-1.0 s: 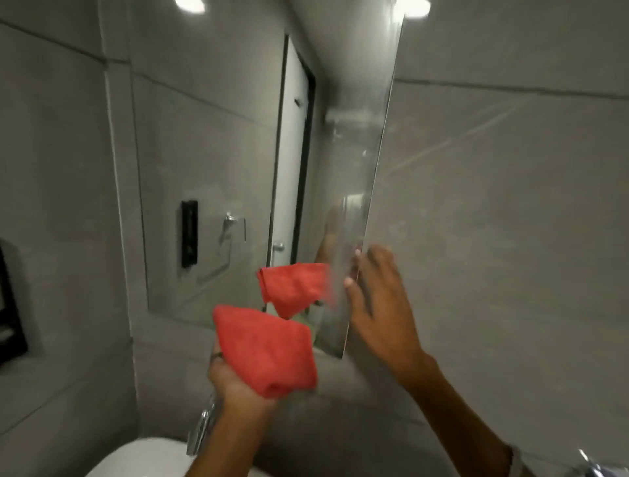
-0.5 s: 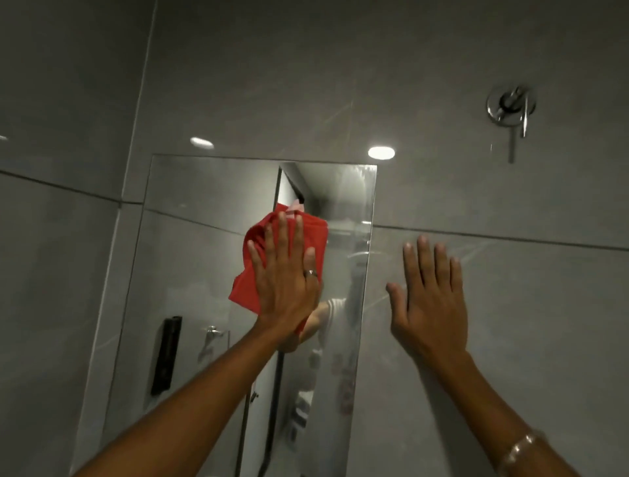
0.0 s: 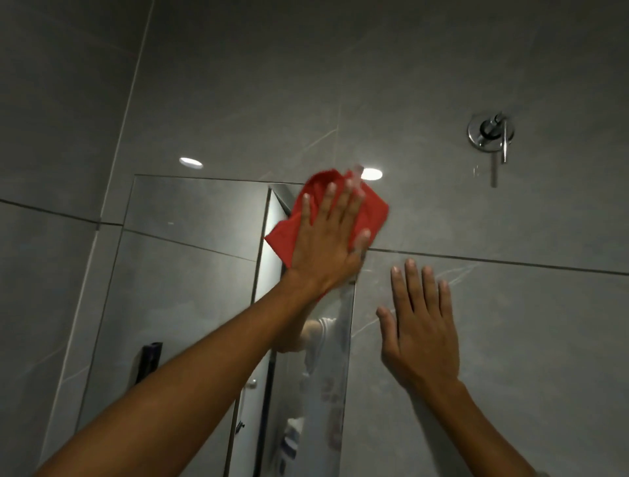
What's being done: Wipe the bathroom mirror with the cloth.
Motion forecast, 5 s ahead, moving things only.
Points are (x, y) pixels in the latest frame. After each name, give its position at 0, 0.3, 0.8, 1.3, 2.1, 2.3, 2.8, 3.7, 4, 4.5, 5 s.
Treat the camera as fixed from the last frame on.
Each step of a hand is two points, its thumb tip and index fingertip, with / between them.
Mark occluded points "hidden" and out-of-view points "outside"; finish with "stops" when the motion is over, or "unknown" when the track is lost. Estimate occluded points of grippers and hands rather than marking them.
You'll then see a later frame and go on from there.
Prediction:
red cloth: (327, 218) (294, 288) (320, 223) (316, 365) (310, 466) (322, 331) (312, 218) (145, 272) (124, 388) outside (317, 367)
left hand: (366, 231)/(354, 191) (323, 314)/(329, 272) (356, 236)/(355, 195) (356, 373)/(334, 329) (347, 464)/(328, 415) (359, 326)/(335, 289) (338, 234)/(345, 198) (160, 253)/(141, 229) (140, 373)/(121, 344) outside/(152, 468) (357, 357)/(327, 320)
right hand: (384, 308)/(403, 268) (385, 308)/(401, 268) (386, 308)/(402, 268) (380, 367)/(396, 326) (382, 386)/(393, 344) (388, 328)/(401, 292) (355, 283)/(363, 249) (340, 310)/(358, 269) (340, 367)/(358, 323) (344, 382)/(363, 340) (383, 383)/(398, 337)

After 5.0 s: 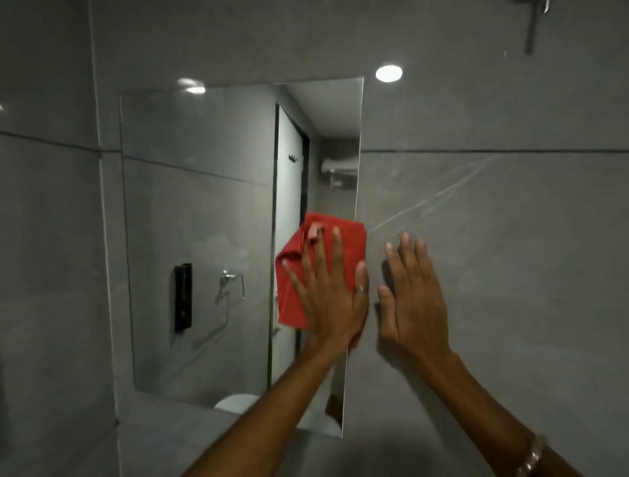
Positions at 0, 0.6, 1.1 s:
red cloth: (321, 272) (324, 258) (329, 467)
left hand: (360, 262)/(329, 229) (362, 255)/(335, 220) (340, 476)/(322, 436)
right hand: (383, 283)/(398, 239) (397, 304)/(417, 263) (402, 456)/(393, 448)

